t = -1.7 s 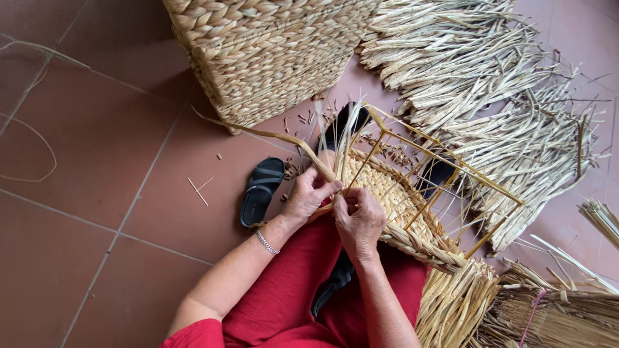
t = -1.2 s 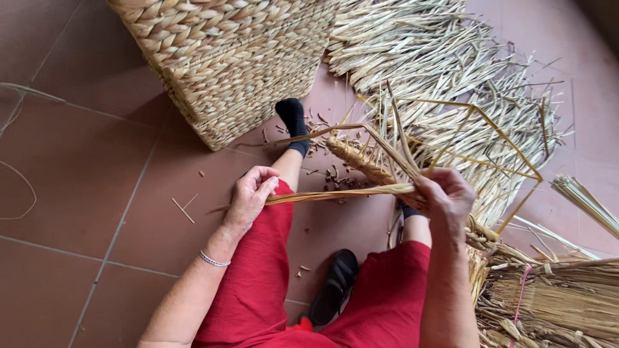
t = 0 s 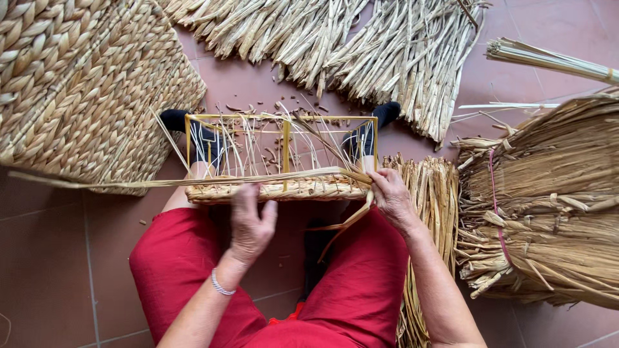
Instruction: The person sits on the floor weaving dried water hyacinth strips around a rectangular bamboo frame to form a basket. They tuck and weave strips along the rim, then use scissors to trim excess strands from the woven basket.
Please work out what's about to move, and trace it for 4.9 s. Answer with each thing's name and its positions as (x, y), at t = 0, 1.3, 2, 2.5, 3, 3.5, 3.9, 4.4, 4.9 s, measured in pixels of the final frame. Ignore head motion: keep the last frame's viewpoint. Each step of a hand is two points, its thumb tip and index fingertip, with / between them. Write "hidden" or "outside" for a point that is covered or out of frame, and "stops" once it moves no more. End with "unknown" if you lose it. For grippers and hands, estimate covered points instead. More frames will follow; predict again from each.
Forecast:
partly woven basket with yellow frame: (280, 164) (272, 164) stops
long dried water hyacinth weaving strip: (184, 183) (254, 200) (249, 200) (249, 200) (247, 201) (229, 202) (240, 203) (232, 224) (230, 234)
left hand: (270, 202)/(261, 185) (355, 222)/(356, 195) (324, 189)/(323, 185) (352, 224)/(343, 208) (317, 214)/(311, 211) (296, 163)/(291, 163) (328, 194)/(335, 185) (327, 177)/(334, 186) (311, 199)/(314, 160)
right hand: (373, 184)/(368, 171) (354, 185)/(354, 180) (354, 178)/(357, 178) (351, 180)/(367, 155) (350, 182)/(366, 168) (353, 188)/(349, 180) (353, 187)/(349, 181) (349, 185)/(347, 179) (345, 193)/(342, 186)

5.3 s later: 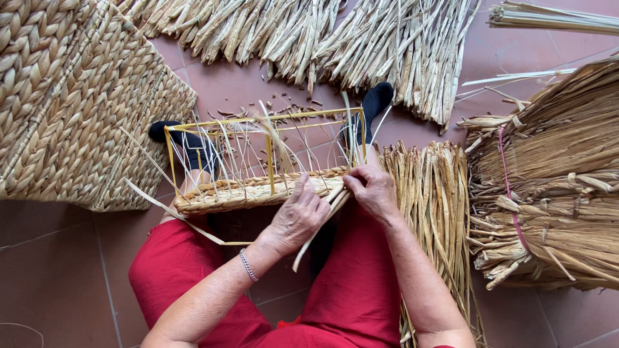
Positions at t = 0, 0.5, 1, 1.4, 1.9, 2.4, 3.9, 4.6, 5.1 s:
partly woven basket with yellow frame: (268, 166) (262, 168) (248, 170) (248, 167) (269, 163) (281, 164) (276, 167) stops
long dried water hyacinth weaving strip: (227, 243) (245, 244) (231, 240) (231, 240) (231, 240) (231, 240) (231, 240) hidden hidden
tan tapered water hyacinth strip: hidden hidden hidden hidden (333, 234) (233, 249) (280, 205) (278, 234) (292, 209)
left hand: (318, 211)/(317, 206) (262, 198)/(249, 203) (242, 195)/(228, 199) (240, 193)/(226, 198) (273, 214)/(262, 191) (80, 209)/(87, 204) (345, 193)/(348, 186) (311, 207)/(312, 197) (319, 185)/(319, 173)
right hand: (345, 178)/(348, 174) (342, 177)/(344, 174) (407, 190)/(411, 194) (410, 196)/(412, 200) (348, 253)/(348, 252) (345, 227)/(343, 224) (359, 181)/(361, 177) (356, 181)/(348, 171) (347, 185)/(344, 179)

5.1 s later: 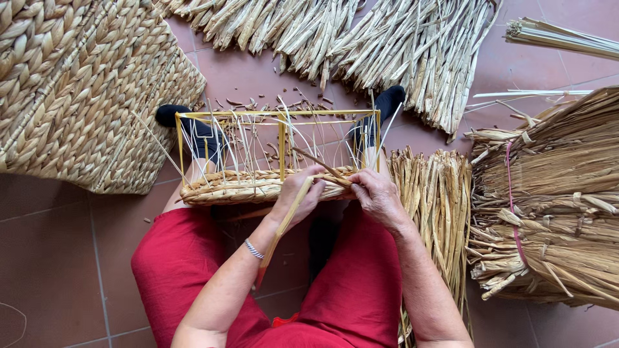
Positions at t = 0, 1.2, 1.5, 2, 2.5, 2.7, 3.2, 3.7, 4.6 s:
left hand: (324, 183)/(325, 171) (295, 181)/(282, 147) (309, 206)/(303, 173) (310, 202)/(305, 197) (336, 227)/(317, 200) (320, 211)/(319, 206) (302, 183)/(311, 177) (318, 184)/(320, 181) (342, 231)/(339, 219)
right hand: (353, 185)/(350, 179) (339, 185)/(343, 185) (342, 195)/(341, 183) (344, 178)/(347, 178) (344, 178)/(350, 159) (341, 178)/(335, 173) (340, 194)/(335, 181) (344, 184)/(342, 179) (331, 180)/(332, 176)

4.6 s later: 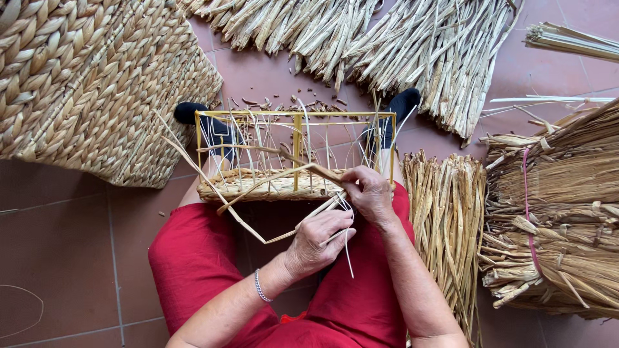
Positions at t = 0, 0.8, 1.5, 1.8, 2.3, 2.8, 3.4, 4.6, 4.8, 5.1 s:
left hand: (352, 232)/(350, 221) (304, 187)/(304, 182) (334, 193)/(320, 192) (329, 185)/(321, 190) (316, 167)/(312, 155) (293, 165)/(294, 159) (296, 177)/(290, 160) (311, 203)/(311, 180) (314, 197)/(314, 183) (319, 209)/(316, 208)

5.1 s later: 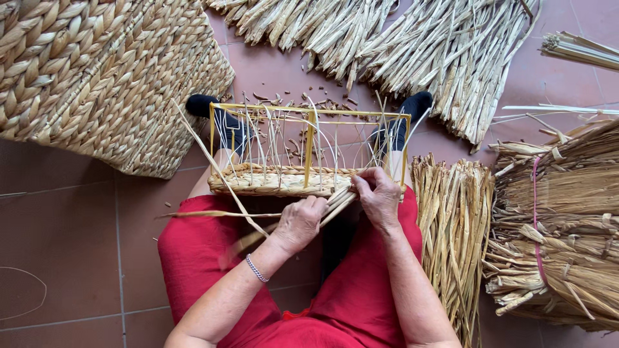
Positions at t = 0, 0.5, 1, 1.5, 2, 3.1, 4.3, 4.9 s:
partly woven basket with yellow frame: (307, 157) (307, 156) (308, 156) (308, 156) (309, 155) (311, 160) (317, 158) (320, 159)
left hand: (324, 207)/(321, 207) (276, 193)/(269, 189) (320, 218)/(312, 216) (324, 206)/(331, 194) (334, 161)/(331, 165) (303, 213)/(304, 212) (318, 153)/(321, 145) (328, 114)/(327, 124)
right hand: (355, 177)/(359, 176) (350, 176)/(369, 156) (351, 176)/(351, 174) (347, 186)/(346, 177) (349, 180)/(346, 176) (339, 179)/(346, 180) (322, 178)/(319, 168) (319, 178)/(321, 172)

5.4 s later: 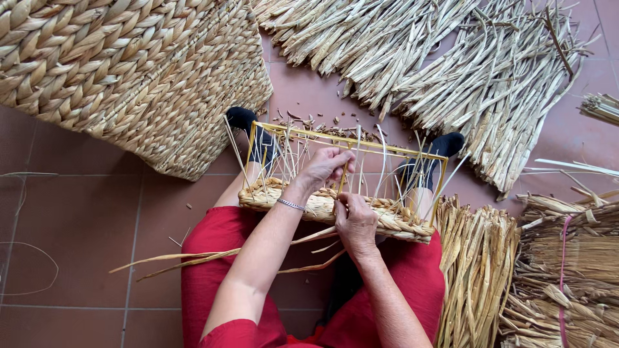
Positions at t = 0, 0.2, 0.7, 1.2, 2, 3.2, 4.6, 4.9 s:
left hand: (357, 148)/(359, 156) (357, 155)/(359, 167) (342, 194)/(339, 189) (337, 140)/(345, 138) (345, 138)/(342, 148) (315, 132)/(310, 138) (342, 146)/(346, 141) (346, 139)/(339, 144)
right hand: (337, 202)/(341, 198) (336, 207)/(339, 204) (342, 218)/(343, 215) (382, 157)/(378, 148) (376, 148)/(380, 148) (370, 146)/(373, 147) (365, 149)/(370, 146) (377, 147)/(377, 145)

